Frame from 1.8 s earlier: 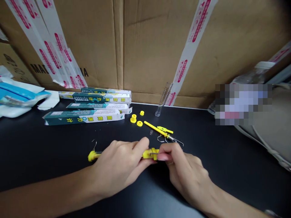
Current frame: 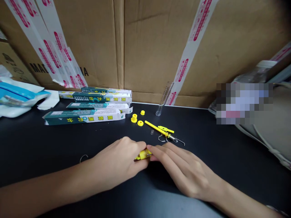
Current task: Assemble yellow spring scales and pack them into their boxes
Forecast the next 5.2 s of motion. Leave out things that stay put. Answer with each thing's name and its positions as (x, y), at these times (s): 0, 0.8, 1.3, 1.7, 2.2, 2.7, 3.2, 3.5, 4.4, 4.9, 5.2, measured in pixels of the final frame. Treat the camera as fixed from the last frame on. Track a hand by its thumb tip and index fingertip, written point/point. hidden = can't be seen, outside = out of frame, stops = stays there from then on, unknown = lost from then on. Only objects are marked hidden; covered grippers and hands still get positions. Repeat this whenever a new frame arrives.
assembled yellow spring scale: (121, 162) (125, 169) (125, 168) (123, 168) (123, 169) (123, 167) (120, 163) (120, 163) (119, 163) (123, 161) (122, 163)
left hand: (145, 157)/(140, 162) (151, 159)/(144, 169) (148, 159)/(144, 164) (148, 158)/(143, 166) (152, 166)/(145, 169) (156, 169)/(141, 166) (150, 170)/(143, 165) (151, 168)/(146, 154) (148, 173)/(144, 163) (157, 171)/(152, 170) (147, 139)/(146, 146)
right hand: (161, 161)/(150, 151) (169, 151)/(158, 158) (169, 151)/(158, 156) (165, 148)/(157, 157) (165, 158)/(153, 156) (165, 153)/(148, 153) (156, 156)/(144, 146) (158, 155)/(142, 146) (150, 165)/(147, 150) (153, 164)/(147, 150) (156, 161)/(149, 149)

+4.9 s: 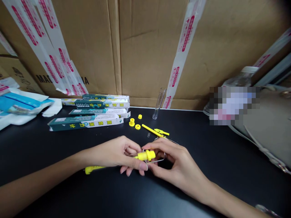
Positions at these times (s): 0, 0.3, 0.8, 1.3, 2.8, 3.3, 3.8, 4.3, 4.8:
assembled yellow spring scale: (121, 162) (121, 164) (124, 155) stops
green and white scale box: (86, 122) (86, 122) (86, 121) (85, 126) (121, 128) (125, 130) (125, 127) (129, 138) (106, 135)
left hand: (151, 171)/(148, 170) (142, 142)/(143, 149) (107, 126)/(104, 115) (108, 124)/(106, 117) (116, 118)/(114, 116) (120, 123)/(121, 121) (118, 120)/(120, 118) (122, 126)/(124, 125) (109, 110)/(111, 107)
right hand: (149, 165)/(143, 152) (151, 162)/(144, 151) (151, 160)/(145, 149) (149, 167)/(145, 143) (148, 152)/(146, 143) (152, 143)/(150, 146) (150, 161)/(154, 129) (154, 160)/(165, 160) (145, 178)/(148, 140)

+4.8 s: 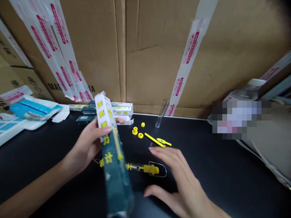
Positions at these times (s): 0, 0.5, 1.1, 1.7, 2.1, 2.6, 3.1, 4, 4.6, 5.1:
assembled yellow spring scale: (129, 167) (135, 164) (176, 131) (179, 147) (170, 141) (171, 139) (171, 138) (167, 138) (168, 141) (162, 144)
green and white scale box: (112, 151) (100, 131) (100, 135) (108, 138) (112, 148) (105, 148) (103, 153) (99, 152) (101, 153) (101, 153)
left hand: (115, 128)/(117, 120) (111, 123)/(104, 112) (110, 139)/(116, 123) (111, 142)/(127, 139) (117, 146)/(136, 143) (124, 151)/(133, 150) (121, 153)/(140, 153) (123, 151)/(133, 142) (124, 152)/(135, 145) (124, 152)/(134, 146)
right hand: (147, 192)/(151, 156) (149, 172)/(151, 167) (194, 126)/(190, 132) (197, 124)/(186, 123) (191, 127)/(181, 126) (189, 128)/(182, 126) (191, 127)/(183, 126) (188, 129)/(179, 127) (191, 131)/(182, 130) (184, 137)/(176, 134)

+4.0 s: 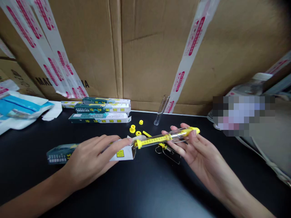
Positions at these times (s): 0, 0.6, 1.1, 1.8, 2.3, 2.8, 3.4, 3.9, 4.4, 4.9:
assembled yellow spring scale: (167, 137) (169, 141) (162, 144) (147, 154) (152, 158) (151, 157) (150, 158) (149, 160) (148, 156) (150, 164)
green and white scale box: (91, 154) (93, 156) (93, 156) (94, 159) (97, 164) (96, 162) (95, 163) (96, 164) (95, 162) (98, 165)
left hand: (119, 152)/(130, 142) (120, 153)/(132, 145) (120, 154)/(131, 146) (120, 157)/(136, 149) (121, 162)/(140, 155) (120, 161)/(138, 153) (119, 161)/(138, 152) (121, 162)/(139, 154) (126, 159)/(136, 142) (125, 165)/(140, 152)
right hand: (190, 127)/(180, 125) (194, 130)/(184, 129) (186, 136)/(177, 133) (163, 152)/(159, 145) (171, 155)/(166, 148) (167, 154)/(162, 146) (160, 161)/(161, 151) (152, 166)/(153, 153) (158, 159)/(156, 149) (148, 170)/(152, 158)

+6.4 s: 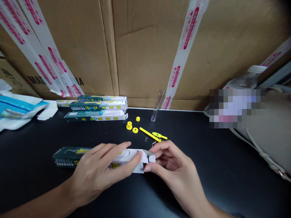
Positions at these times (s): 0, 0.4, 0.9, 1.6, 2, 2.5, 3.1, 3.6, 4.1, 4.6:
green and white scale box: (99, 159) (95, 160) (95, 159) (93, 168) (88, 176) (84, 175) (96, 157) (88, 160) (98, 152) (84, 127)
left hand: (122, 161)/(142, 158) (121, 155)/(141, 156) (123, 156)/(140, 151) (130, 159)/(135, 143) (131, 162)/(133, 146) (122, 160)/(130, 151) (128, 144)/(135, 141) (122, 145)/(131, 139) (130, 150)/(134, 142) (112, 131)/(118, 123)
right hand: (142, 168)/(151, 155) (145, 162)/(144, 148) (147, 165)/(140, 150) (146, 163)/(145, 153) (149, 161)/(147, 155) (145, 168)/(147, 167) (150, 165)/(144, 147) (148, 167)/(140, 149) (151, 167)/(139, 151) (149, 180)/(131, 180)

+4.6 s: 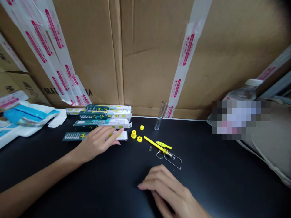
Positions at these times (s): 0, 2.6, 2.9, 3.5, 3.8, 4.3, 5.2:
green and white scale box: (95, 136) (110, 123) stops
green and white scale box: (102, 124) (91, 132) (92, 131) (92, 136) stops
yellow rod with metal spring: (159, 147) (159, 147) (159, 147) (160, 147) (161, 144) (157, 154) (160, 153)
left hand: (118, 140)/(124, 132) (113, 137)/(116, 122) (117, 136)/(119, 122) (134, 154)/(140, 149) (134, 148)/(138, 150) (138, 161)/(144, 141) (139, 160)/(140, 147)
right hand: (156, 191)/(139, 191) (149, 215)/outside (159, 193)/(144, 202) (164, 153)/(163, 148) (167, 149)/(165, 148) (166, 157)/(160, 153) (167, 158)/(167, 156)

